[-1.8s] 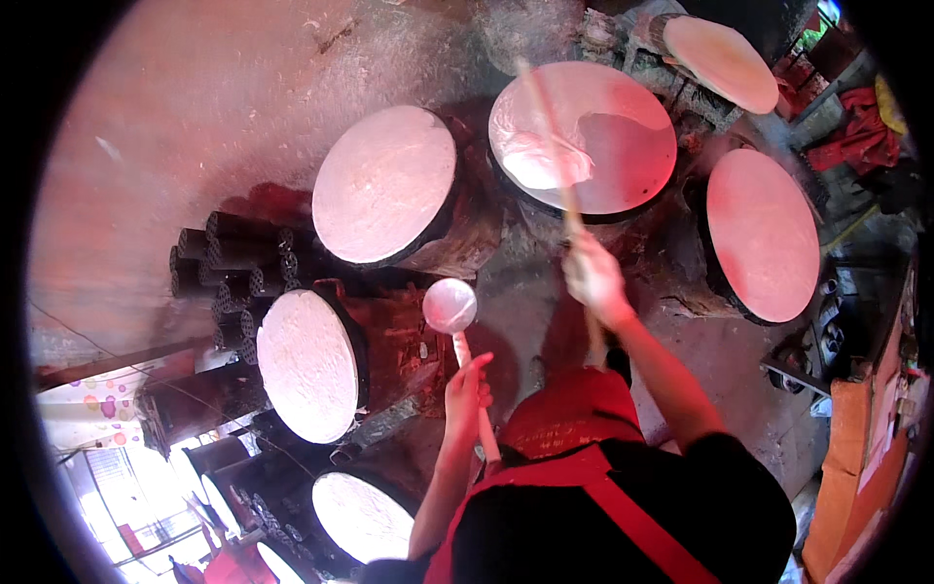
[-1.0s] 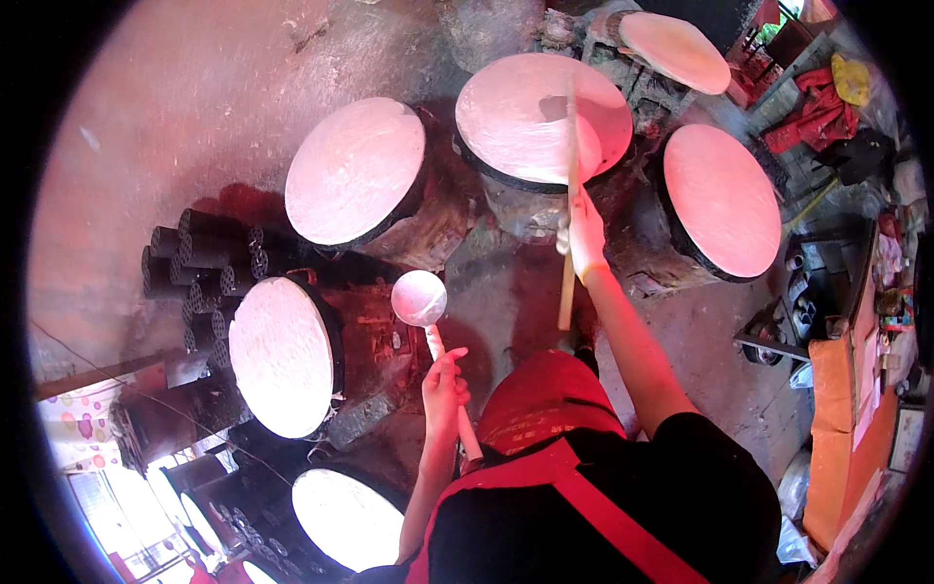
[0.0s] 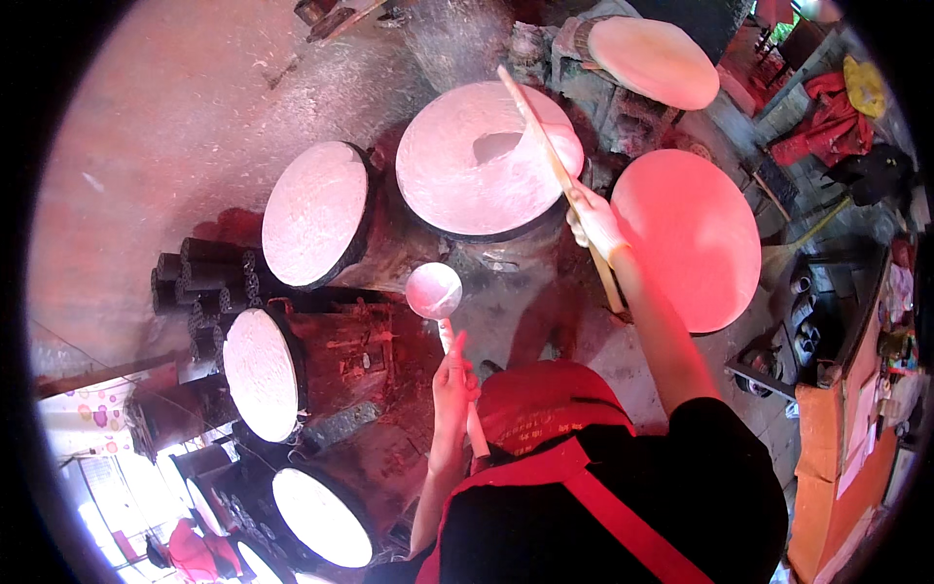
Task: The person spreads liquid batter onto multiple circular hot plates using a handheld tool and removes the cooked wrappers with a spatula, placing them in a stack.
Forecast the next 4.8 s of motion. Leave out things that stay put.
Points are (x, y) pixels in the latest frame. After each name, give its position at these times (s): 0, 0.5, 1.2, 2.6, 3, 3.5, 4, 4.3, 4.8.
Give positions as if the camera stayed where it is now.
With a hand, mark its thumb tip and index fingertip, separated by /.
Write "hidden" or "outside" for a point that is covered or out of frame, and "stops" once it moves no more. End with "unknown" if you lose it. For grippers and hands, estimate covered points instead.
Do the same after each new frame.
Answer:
metal ladle with pale handle: (445, 333) (432, 299) (434, 273) (397, 312) (408, 367) (372, 502) (354, 553) (334, 549) (308, 536)
long flat wooden spatula: (565, 182) (536, 202) (543, 201) (595, 186) (486, 226) (309, 404) (218, 382) (221, 366) (226, 386)
left hand: (455, 350)/(465, 340) (439, 326)/(448, 322) (437, 284)/(445, 287) (404, 321)/(409, 324) (408, 373)/(418, 363) (378, 498)/(381, 493) (366, 560)/(354, 545) (345, 559)/(332, 542) (319, 547)/(306, 529)
right hand: (574, 192)/(567, 179) (537, 219)/(536, 206) (555, 224)/(549, 206) (626, 237)/(626, 216) (552, 270)/(537, 239) (338, 380)/(344, 371) (231, 365)/(233, 358) (225, 350)/(227, 345) (232, 364)/(234, 359)

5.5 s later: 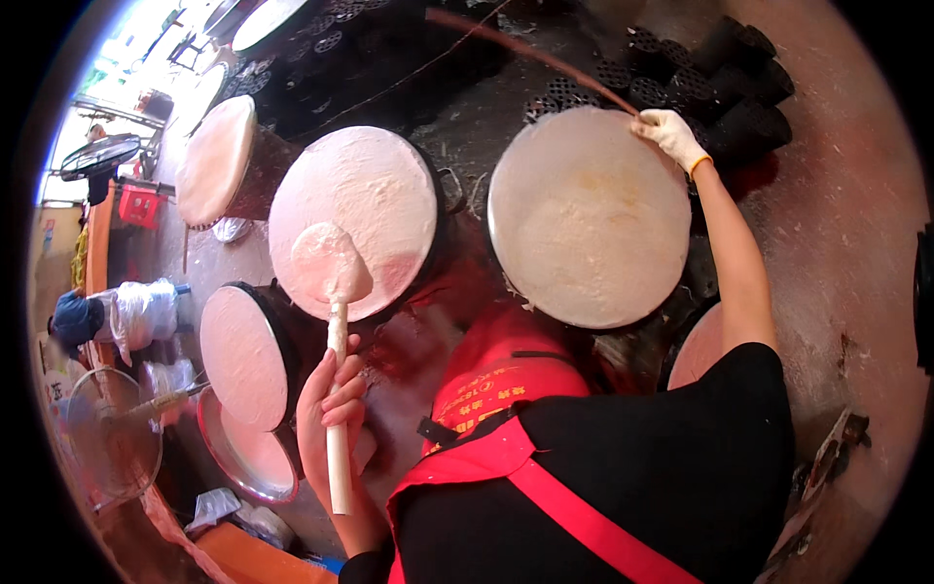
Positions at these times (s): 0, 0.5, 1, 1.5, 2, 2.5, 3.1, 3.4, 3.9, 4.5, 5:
metal ladle with pale handle: (339, 327) (344, 328) (255, 379) (230, 388) (198, 402) (206, 389) (570, 236) (636, 242) (624, 196) (535, 236) (493, 280)
long flat wooden spatula: (591, 83) (638, 79) outside (186, 37) (217, 222) (269, 245) (654, 265) (670, 330) (644, 319) (635, 284) (619, 254)
thin round cooked wrapper: (588, 216) (611, 216) (508, 96) (223, 62) (207, 168) (214, 161) stops
left hand: (326, 351)/(355, 335) (327, 355)/(359, 341) (260, 414)/(275, 389) (233, 395)/(242, 387) (201, 413)/(207, 405) (211, 401)/(222, 399) (548, 269)/(539, 234) (618, 267)/(609, 252) (604, 228)/(606, 223) (529, 244)/(538, 251) (506, 306)/(520, 313)
right hand: (635, 131)/(638, 130) (661, 122)/(664, 123) outside (186, 37)/(184, 29) (229, 197)/(228, 198) (308, 270)/(308, 254) (683, 368)/(689, 334) (661, 374)/(670, 352) (624, 364)/(642, 342) (629, 306)/(639, 286) (621, 266)/(628, 245)

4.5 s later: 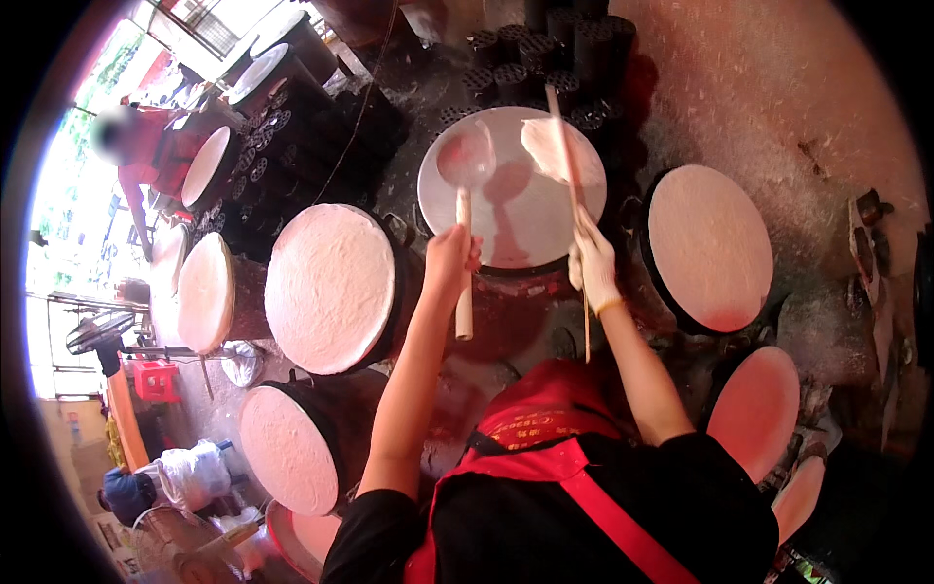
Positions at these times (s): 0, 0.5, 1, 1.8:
metal ladle with pale handle: (464, 213) (446, 260) (450, 310) (484, 379)
long flat wooden spatula: (575, 212) (546, 196) (533, 194) (570, 186)
left hand: (461, 220)/(474, 226) (466, 274)/(483, 279) (451, 329)/(463, 321) (486, 386)/(505, 383)
right hand: (580, 232)/(581, 213) (551, 203)/(550, 186) (540, 201)/(533, 197) (598, 195)/(577, 185)

